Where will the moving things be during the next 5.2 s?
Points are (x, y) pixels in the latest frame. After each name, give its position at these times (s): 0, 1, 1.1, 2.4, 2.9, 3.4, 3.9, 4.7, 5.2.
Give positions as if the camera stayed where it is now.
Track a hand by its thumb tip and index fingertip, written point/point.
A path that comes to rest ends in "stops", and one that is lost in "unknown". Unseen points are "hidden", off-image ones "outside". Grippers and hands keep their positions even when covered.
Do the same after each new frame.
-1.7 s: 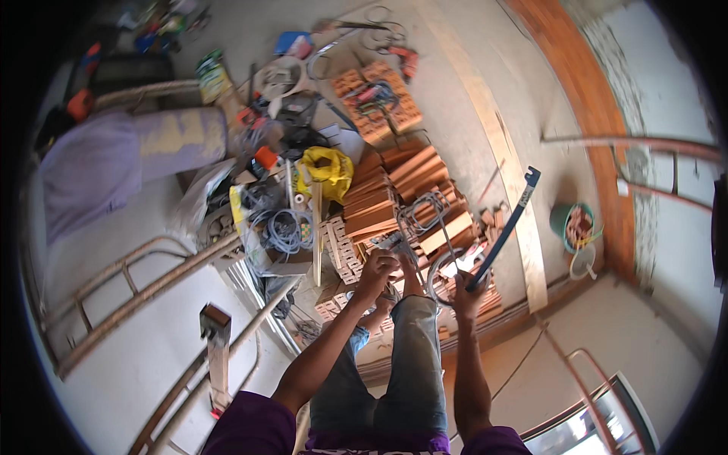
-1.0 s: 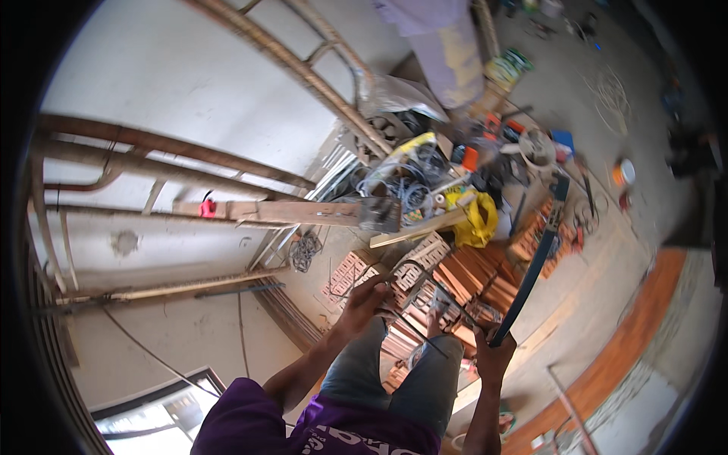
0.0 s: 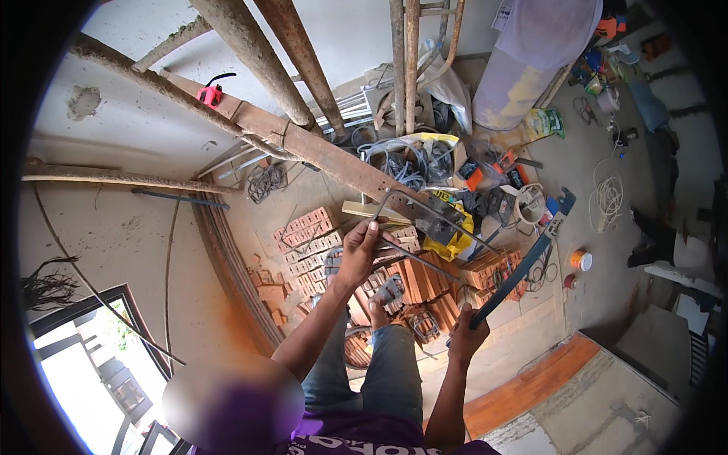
blue rebar bending wrench: (530, 259) (516, 270) (514, 268) (513, 268) (527, 243) (519, 226) (500, 220) (490, 203) (486, 199)
left hand: (372, 224)/(385, 222) (372, 218)/(382, 221) (372, 218)/(382, 222) (364, 210)/(373, 217) (366, 209)/(371, 221) (369, 207)/(374, 217) stops
right hand: (469, 304)/(463, 323) (487, 311)/(469, 322) (483, 312)/(466, 323) (496, 305)/(482, 311) (525, 277)/(516, 279) (535, 253)/(537, 256) (537, 220)/(551, 209) (522, 190)/(532, 169) (518, 182)/(525, 160)

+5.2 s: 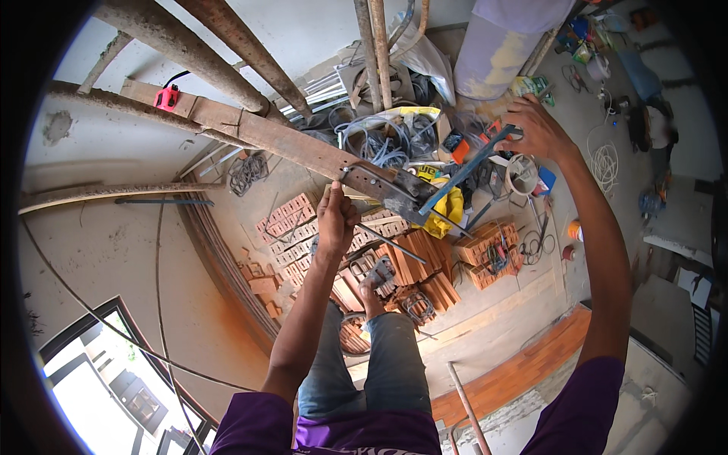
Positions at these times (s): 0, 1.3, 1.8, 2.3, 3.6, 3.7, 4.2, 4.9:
blue rebar bending wrench: (466, 171) (469, 189) (473, 187) (474, 192) (471, 230) (468, 236) (464, 249) (461, 251)
bent steel rebar stirrup: (392, 216) (387, 214) (388, 213) (382, 212) (378, 213) stops
right hand: (501, 150)/(509, 125) (509, 179)/(522, 155) (524, 175)/(532, 152) (529, 181)/(539, 167) (521, 242)/(535, 242) (516, 254)/(529, 256) (504, 277)/(518, 284) (504, 272)/(518, 273)

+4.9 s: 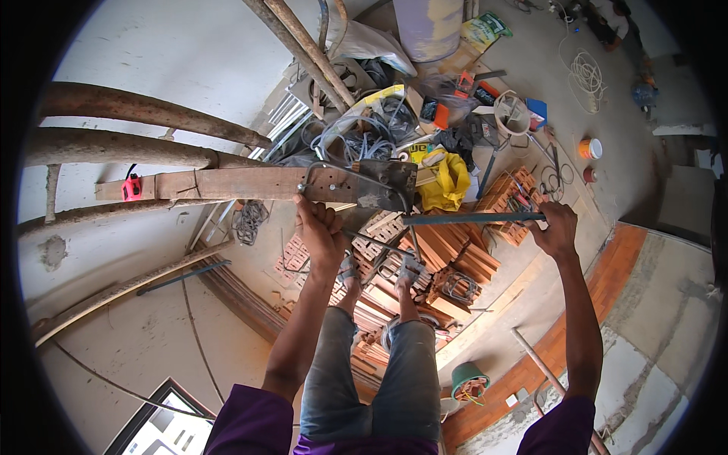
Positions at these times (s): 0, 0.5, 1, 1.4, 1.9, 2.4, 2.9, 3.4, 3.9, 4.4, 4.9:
blue rebar bending wrench: (473, 217) (475, 204) (471, 213) (474, 227) (475, 222) (472, 223) (473, 235) (451, 260) (440, 266) (447, 258) (508, 228)
left hand: (296, 196)/(312, 214) (297, 198)/(310, 218) (296, 197)/(310, 218) (295, 196)/(310, 218) (296, 195)/(312, 217) (297, 206)/(318, 224) (301, 213)/(323, 228) (301, 213)/(321, 225) (299, 212)/(319, 223) (301, 209)/(317, 210) (299, 211)/(315, 214)
right hand: (527, 223)/(543, 217) (533, 204)/(550, 202) (531, 226)/(543, 223) (525, 247)/(541, 251) (528, 237)/(548, 241) (528, 238)/(547, 239) (522, 254)/(542, 261) (488, 297)/(501, 314) (473, 308)/(485, 326) (483, 297)/(497, 307) (488, 264)/(495, 275)

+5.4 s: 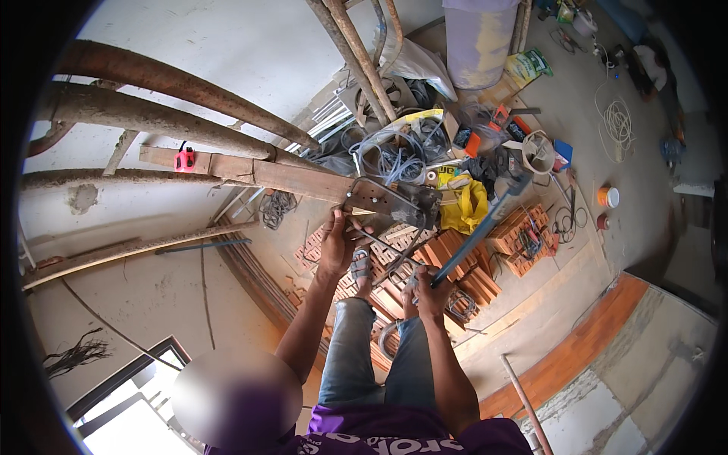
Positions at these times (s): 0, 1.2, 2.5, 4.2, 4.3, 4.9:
blue rebar bending wrench: (478, 233) (469, 136) (524, 213) (475, 171) (469, 170) (471, 177)
bent steel rebar stirrup: (382, 225) (401, 241) (403, 235) (399, 237) stops
left hand: (337, 212)/(350, 211) (363, 270)/(372, 269) (373, 237)/(382, 245) (375, 230)/(378, 245) (374, 230)/(377, 243) (372, 230)/(374, 241)
right hand: (419, 268)/(417, 271) (452, 204)/(456, 210) (502, 258)/(504, 266) (504, 141)/(507, 120) (495, 139)/(497, 116) (498, 149)/(501, 119)

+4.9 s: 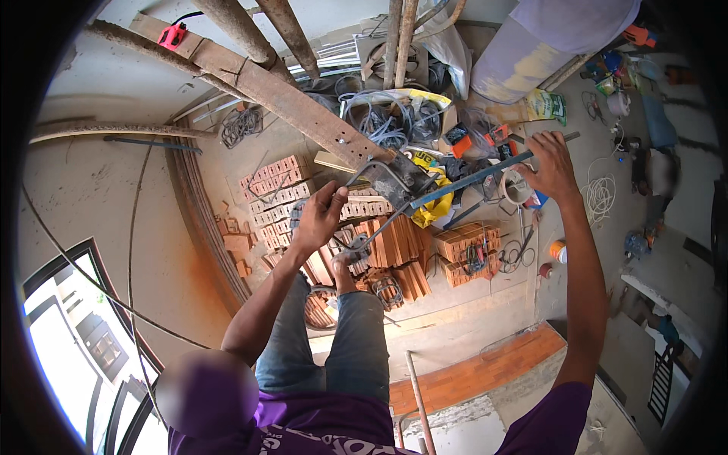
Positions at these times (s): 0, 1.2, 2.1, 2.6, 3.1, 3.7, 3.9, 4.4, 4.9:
blue rebar bending wrench: (471, 180) (474, 190) (481, 195) (476, 208) (478, 211) (482, 200) (478, 204) (470, 219) (469, 234)
left hand: (346, 189)/(340, 201) (336, 184)/(345, 193) stops
right hand: (513, 168)/(528, 142) (519, 189)/(536, 172) (539, 189)/(552, 178) (534, 216)/(549, 213) (537, 212)/(551, 205) (539, 201)/(554, 190) (535, 206)/(554, 203) (528, 230)/(542, 227) (516, 260)/(533, 266)

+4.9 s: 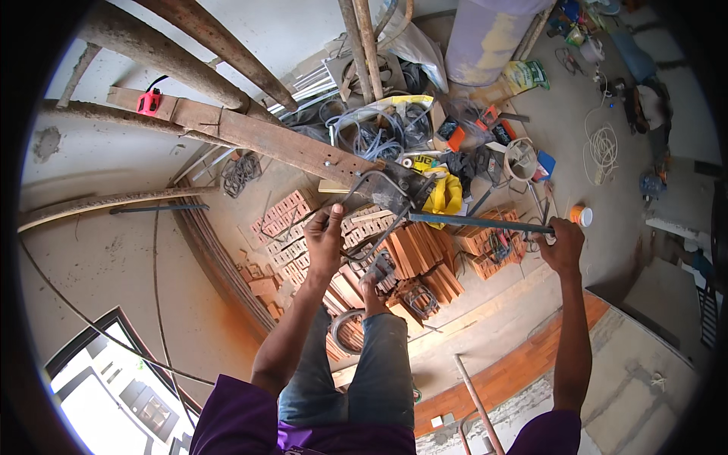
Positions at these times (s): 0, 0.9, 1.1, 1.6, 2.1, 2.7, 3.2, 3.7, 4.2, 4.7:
blue rebar bending wrench: (481, 222) (485, 212) (485, 214) (477, 235) (479, 230) (482, 226) (475, 230) (464, 251) (470, 244) (473, 236)
left hand: (337, 207)/(345, 212) (339, 203)/(347, 209) (339, 203)/(347, 210) (339, 207)/(347, 213) (350, 221)/(340, 204) (384, 240)/(384, 226) (332, 198)/(341, 217) (331, 198)/(338, 225) (334, 197)/(336, 223) (336, 202)/(337, 222)
right hand: (535, 234)/(553, 235) (542, 222)/(561, 223) (541, 227)/(559, 229) (522, 264)/(537, 272) (530, 259)/(543, 263) (530, 247)/(547, 253) (524, 254)/(540, 261) (506, 281)/(518, 295) (512, 277)/(526, 287) (521, 256)/(536, 263)

